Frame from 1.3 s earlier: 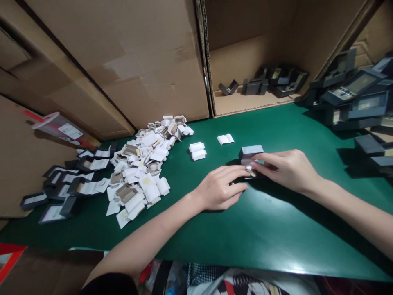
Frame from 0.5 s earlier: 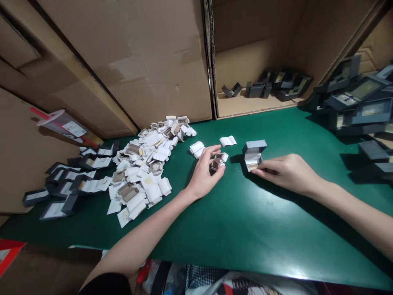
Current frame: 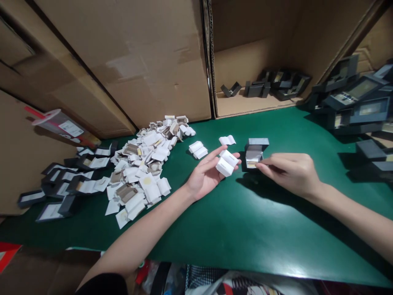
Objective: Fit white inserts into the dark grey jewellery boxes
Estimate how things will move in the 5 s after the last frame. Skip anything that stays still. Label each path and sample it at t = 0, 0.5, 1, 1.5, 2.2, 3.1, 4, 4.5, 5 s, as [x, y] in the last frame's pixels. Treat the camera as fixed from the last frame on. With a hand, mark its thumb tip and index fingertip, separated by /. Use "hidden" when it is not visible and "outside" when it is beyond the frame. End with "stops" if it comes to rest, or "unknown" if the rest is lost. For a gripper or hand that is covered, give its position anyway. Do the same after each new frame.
white ridged insert: [227, 163] [239, 172] [245, 170] [248, 169] [254, 164] [259, 154] [256, 160] [252, 160] [251, 160]
left hand: [222, 157]/[229, 147] [238, 173]/[237, 163] [249, 186]/[244, 164] [243, 176]/[241, 167] [248, 197]/[253, 190] [258, 175]/[247, 131] [254, 173]/[252, 136] [250, 168]/[252, 137] [255, 167]/[249, 162]
right hand: [259, 166]/[261, 170] [244, 186]/[244, 170] [251, 179]/[250, 168] [251, 178]/[252, 166] [256, 173]/[256, 161] [267, 161]/[260, 154] [264, 168]/[253, 164] [262, 167]/[251, 160] [263, 159]/[257, 157]

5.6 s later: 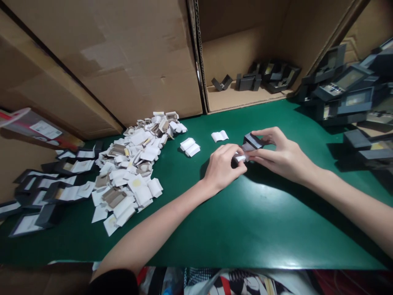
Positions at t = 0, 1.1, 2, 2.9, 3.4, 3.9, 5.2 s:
dark grey hinged jewellery box: [251, 147] [250, 147] [243, 147] [243, 143] [245, 142] [243, 149] [243, 149]
left hand: [240, 162]/[245, 158] [238, 161]/[239, 164] [246, 173]/[250, 162] [254, 179]/[250, 156] [256, 176]/[256, 151] [172, 142]/[168, 134] [175, 139]/[185, 126]
right hand: [255, 157]/[249, 156] [252, 161]/[249, 159] [258, 155]/[246, 154] [252, 158]/[243, 146] [257, 157]/[244, 147] [255, 159]/[240, 149] [254, 160]/[240, 149]

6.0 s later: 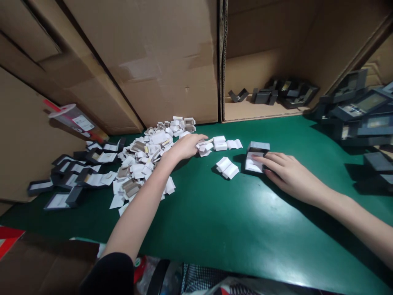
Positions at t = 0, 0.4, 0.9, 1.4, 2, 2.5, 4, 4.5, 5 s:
dark grey hinged jewellery box: [257, 157] [257, 158] [256, 158] [257, 158] [256, 159] [256, 160] [260, 162] [259, 162] [273, 154]
white ridged insert: [254, 165] [254, 164] [254, 164] [254, 165] [253, 165] [253, 166] [257, 169] [256, 167] [271, 159]
white ridged insert: [235, 144] [235, 144] [235, 144] [235, 144] [235, 144] [235, 144] hidden hidden [260, 149]
left hand: [195, 149]/[209, 142] [200, 141]/[199, 124] [187, 143]/[189, 136] [181, 137]/[185, 128] [187, 139]/[186, 134] [182, 146]/[193, 134] [182, 224]/[184, 198] [211, 168]/[208, 152] [249, 164]/[257, 152]
right hand: [267, 170]/[254, 158] [266, 170]/[253, 158] [266, 171]/[253, 158] [267, 171]/[253, 158] [265, 172]/[253, 159] [264, 174]/[252, 160] [267, 178]/[256, 161] [266, 178]/[255, 162] [287, 161]/[270, 153]

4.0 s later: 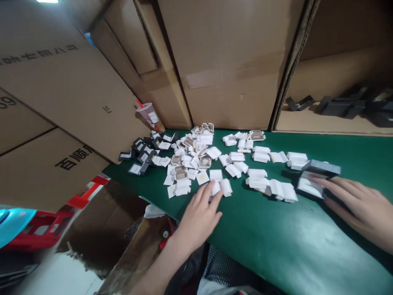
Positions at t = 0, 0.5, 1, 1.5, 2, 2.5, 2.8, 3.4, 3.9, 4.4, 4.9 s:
dark grey hinged jewellery box: [317, 180] [316, 180] [341, 176] [351, 174] [312, 181] [314, 180] [320, 182] [320, 203] [322, 198] [311, 197] [317, 201]
white ridged insert: [311, 187] [310, 185] [336, 181] [348, 174] [311, 186] [314, 181] [319, 183] [319, 205] [322, 201] [311, 200] [317, 206]
flat white square lid pad: [203, 178] [203, 178] [203, 178] [203, 178] [207, 178] [275, 186] [297, 166] [306, 184] [324, 187] [322, 184] [316, 191]
white ridged insert: hidden hidden [322, 166] [304, 162] stops
left hand: [220, 212]/[223, 192] [254, 172]/[253, 156] [301, 179]/[315, 169] [283, 175]/[297, 167] [211, 197]/[219, 186] [267, 186]/[270, 183] [287, 162]/[289, 167] [309, 175]/[297, 182] [318, 181]/[320, 174] [304, 180]/[310, 176] [309, 182]/[315, 176]
right hand: [324, 201]/[311, 178] [323, 200]/[310, 180] [363, 189]/[334, 174] [372, 186]/[345, 173] [332, 197]/[309, 178] [331, 196]/[311, 177] [339, 197]/[316, 175] [336, 193]/[322, 190] [329, 194]/[332, 194] [336, 193]/[333, 183] [335, 197]/[322, 188]

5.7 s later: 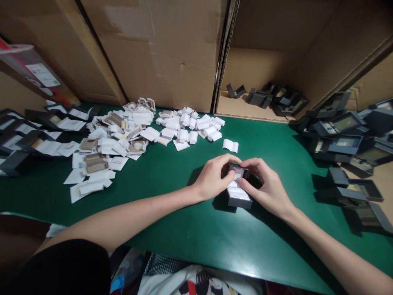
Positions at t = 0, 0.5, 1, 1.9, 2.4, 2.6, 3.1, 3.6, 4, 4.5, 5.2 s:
dark grey hinged jewellery box: [239, 187] [240, 188] [240, 189] [236, 193] [236, 193] [237, 194] [235, 195] [235, 190] [153, 96] [108, 110] [74, 112]
white ridged insert: [239, 193] [239, 196] [239, 197] [234, 198] [234, 198] [234, 199] [233, 200] [232, 197] [155, 104] [111, 113] hidden
flat white square lid pad: [237, 175] [241, 176] [241, 178] [238, 180] [238, 180] [238, 182] [238, 182] [236, 178] [152, 85] hidden hidden
left hand: [233, 173]/[242, 165] [235, 177]/[247, 169] [237, 174]/[246, 169] [233, 178]/[243, 174] [234, 179]/[243, 173] [234, 179]/[243, 174] [234, 181]/[243, 175] [230, 176]/[240, 171] [143, 89]/[150, 81] [98, 98]/[93, 94] [108, 103]/[105, 99]
right hand: [240, 179]/[241, 168] [246, 174]/[247, 170] [244, 174]/[243, 167] [273, 165]/[280, 188] [263, 156]/[260, 154] [268, 157]/[273, 157] [265, 160]/[281, 167] [260, 155]/[257, 155] [258, 157]/[252, 160] [255, 157]/[251, 162] [253, 162]/[248, 165]

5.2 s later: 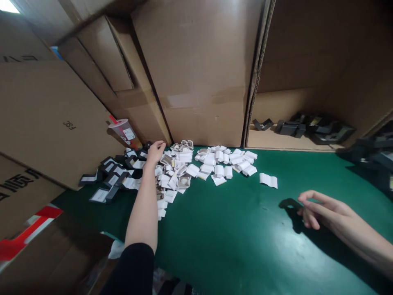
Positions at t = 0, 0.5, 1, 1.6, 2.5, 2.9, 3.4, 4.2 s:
white ridged insert: [268, 180] [268, 180] [268, 180] [268, 180] [265, 184] [263, 184] [263, 184] [271, 196]
dark grey hinged jewellery box: hidden hidden hidden [294, 133] [288, 175] [288, 183] [285, 180] [263, 173]
dark grey hinged jewellery box: hidden hidden hidden [284, 128] [267, 161] stops
left hand: [166, 146]/[164, 142] [183, 150]/[181, 150] [184, 153]/[183, 149] [182, 152]/[182, 148] [262, 196]/[275, 191] [264, 192]/[269, 176] [262, 182]/[265, 182] [278, 204]/[283, 193]
right hand: [304, 200]/[298, 202] [300, 198]/[293, 200] [297, 152]/[295, 149] [291, 137]/[297, 134] [283, 191]/[291, 199] [277, 197]/[286, 205] [280, 196]/[276, 199] [277, 200]/[277, 201]

